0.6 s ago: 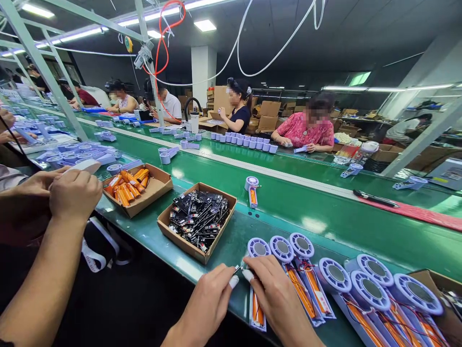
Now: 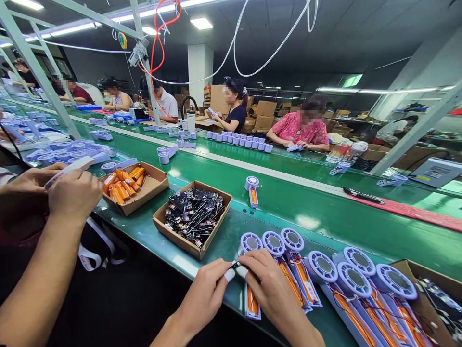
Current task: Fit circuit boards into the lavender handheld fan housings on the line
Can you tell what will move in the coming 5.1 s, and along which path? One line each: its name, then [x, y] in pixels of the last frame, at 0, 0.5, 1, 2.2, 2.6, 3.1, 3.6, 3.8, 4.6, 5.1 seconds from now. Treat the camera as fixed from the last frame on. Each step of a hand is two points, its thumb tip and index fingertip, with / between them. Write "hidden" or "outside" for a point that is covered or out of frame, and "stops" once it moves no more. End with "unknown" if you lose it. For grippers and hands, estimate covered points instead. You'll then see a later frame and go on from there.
narrow circuit board: [233, 268] [230, 271] [228, 270] [231, 271] [233, 273] [232, 275] [232, 276] [225, 280] [226, 279] [233, 279]
left hand: [231, 273]/[241, 283] [229, 278]/[238, 278] [225, 278]/[232, 269] [234, 269]/[240, 266] [235, 272]/[239, 266] [237, 276]/[244, 269] [233, 278]/[241, 276] [224, 282]/[234, 265] [227, 283]/[234, 268] [229, 294]/[238, 275]
right hand: [246, 272]/[236, 260] [249, 281]/[238, 270] [246, 275]/[236, 268] [246, 268]/[234, 264] [248, 270]/[241, 272] [248, 269]/[242, 272] [247, 275]/[238, 268] [264, 280]/[251, 263] [245, 276]/[238, 277] [243, 279]/[236, 281]

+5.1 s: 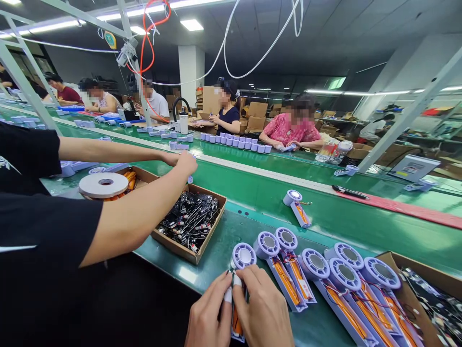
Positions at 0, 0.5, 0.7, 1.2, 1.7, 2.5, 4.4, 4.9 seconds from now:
narrow circuit board: [230, 281] [226, 286] [227, 281] [261, 310] [258, 316] [258, 319] hidden [240, 291]
left hand: [226, 297]/[235, 277] [224, 288]/[234, 281] [228, 289]/[239, 281] [237, 289]/[237, 273] unknown
right hand: [240, 281]/[233, 283] [239, 281]/[227, 282] [239, 279]/[229, 278] [253, 276]/[247, 275] [251, 287]/[251, 280] [255, 298]/[253, 287] unknown

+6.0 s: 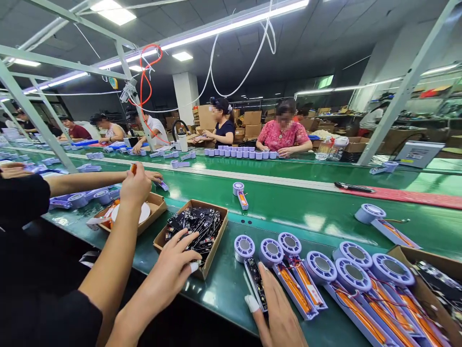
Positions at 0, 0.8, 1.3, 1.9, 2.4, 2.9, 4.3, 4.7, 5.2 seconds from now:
lavender fan housing: [285, 276] [281, 278] [279, 307] [274, 305] [277, 307] [272, 298] stops
narrow circuit board: hidden [276, 314] [251, 308] [247, 298] [245, 296] [250, 299] [255, 301] stops
left hand: [190, 262]/[202, 264] [307, 322]/[296, 318] [252, 308]/[252, 291] [270, 291]/[274, 298] [268, 289]/[268, 312] [256, 302]/[259, 301] [255, 310]/[263, 299] [255, 300]/[258, 298] [252, 298]/[255, 288]
right hand: [253, 300]/[259, 268] [284, 276]/[278, 280] [285, 320]/[276, 290] [311, 306]/[298, 288] [277, 312]/[263, 296] [284, 311]/[265, 301] [304, 301]/[294, 287] [307, 321]/[288, 307] [311, 312]/[289, 294]

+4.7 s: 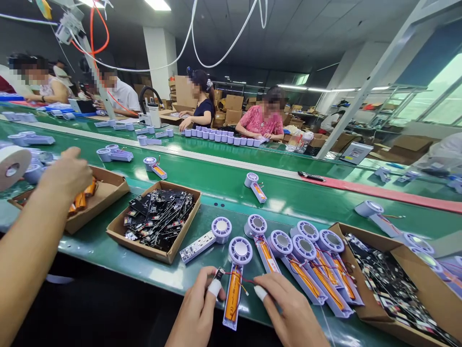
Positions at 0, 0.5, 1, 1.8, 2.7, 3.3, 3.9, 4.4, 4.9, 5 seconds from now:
narrow circuit board: [218, 279] [219, 279] [219, 280] [222, 279] [228, 282] [227, 281] [220, 286] [216, 284] [217, 281] [218, 278]
left hand: [220, 280]/[223, 277] [217, 279]/[221, 268] [219, 282]/[223, 273] [226, 281]/[232, 288] [220, 294]/[231, 276] [219, 297]/[233, 280] [222, 288]/[232, 283] [211, 290]/[222, 268] [207, 300]/[230, 287] [211, 297]/[233, 283]
right hand: [264, 291]/[250, 281] [269, 283]/[252, 271] [231, 275]/[225, 274] [238, 285]/[224, 280] [239, 280]/[231, 286] [242, 281]/[233, 286] [237, 282]/[224, 277] [252, 294]/[236, 284] [232, 270]/[226, 263] [231, 268]/[226, 262]

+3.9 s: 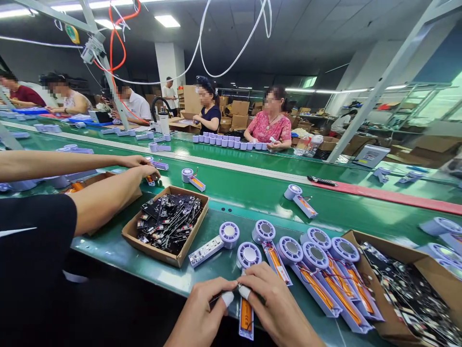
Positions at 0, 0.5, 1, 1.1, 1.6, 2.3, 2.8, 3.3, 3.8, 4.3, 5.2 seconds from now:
lavender fan housing: [248, 285] [248, 285] [248, 285] [248, 285] [248, 285] [248, 285] [248, 285] [248, 285] [248, 285] [244, 282] [238, 281]
narrow circuit board: [230, 291] [225, 289] [226, 286] [227, 283] [223, 287] [225, 291] [225, 291] [228, 291] [225, 292] [241, 319] [262, 328]
left hand: [231, 293]/[242, 288] [220, 294]/[231, 273] [216, 305]/[239, 293] [220, 301]/[242, 289] [224, 290]/[228, 275] [227, 296]/[233, 282] [225, 295]/[235, 284] [228, 297]/[237, 281] [226, 292]/[237, 284] [229, 294]/[241, 280] [242, 285]/[240, 270]
right hand: [246, 287]/[233, 282] [262, 301]/[245, 289] [241, 275]/[235, 268] [240, 273]/[235, 268] [243, 281]/[239, 276] [244, 288]/[234, 280] [246, 288]/[234, 283] [249, 287]/[235, 279] [242, 283]/[228, 282] [242, 287]/[237, 287] [255, 298]/[250, 295]

